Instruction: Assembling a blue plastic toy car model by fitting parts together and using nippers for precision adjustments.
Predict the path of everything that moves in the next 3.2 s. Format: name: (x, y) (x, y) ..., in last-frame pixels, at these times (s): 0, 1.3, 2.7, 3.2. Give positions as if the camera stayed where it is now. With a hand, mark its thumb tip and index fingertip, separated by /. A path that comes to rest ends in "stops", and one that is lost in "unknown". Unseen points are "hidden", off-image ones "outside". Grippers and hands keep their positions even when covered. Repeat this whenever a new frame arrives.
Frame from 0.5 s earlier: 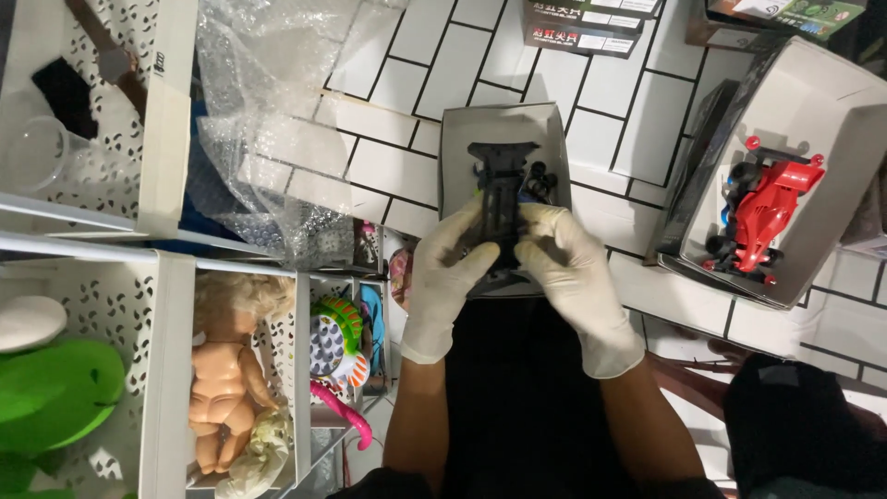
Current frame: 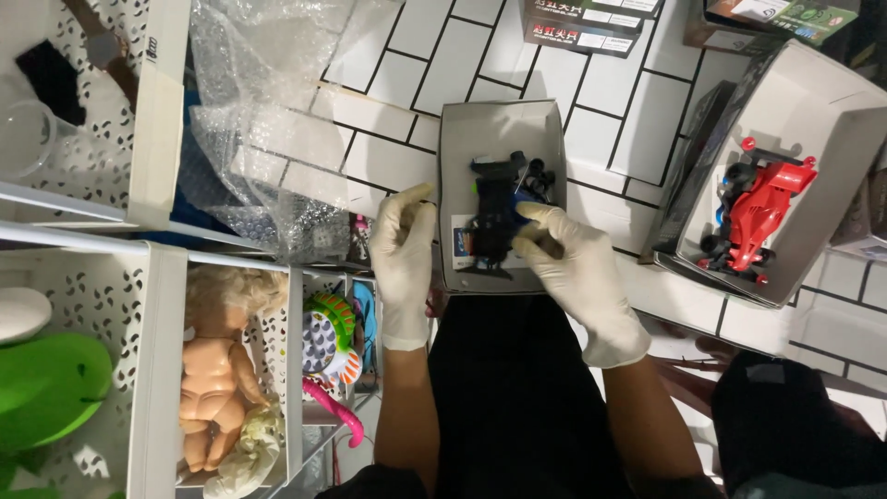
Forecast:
black toy car chassis: (495, 218) (481, 220) (481, 220) (475, 215)
left hand: (434, 212)/(429, 188) (464, 216)/(451, 196) (454, 207)/(446, 217) (435, 187)/(437, 185)
right hand: (513, 243)/(514, 214) (547, 236)/(553, 192) (565, 187)/(567, 180) (591, 180)/(581, 171)

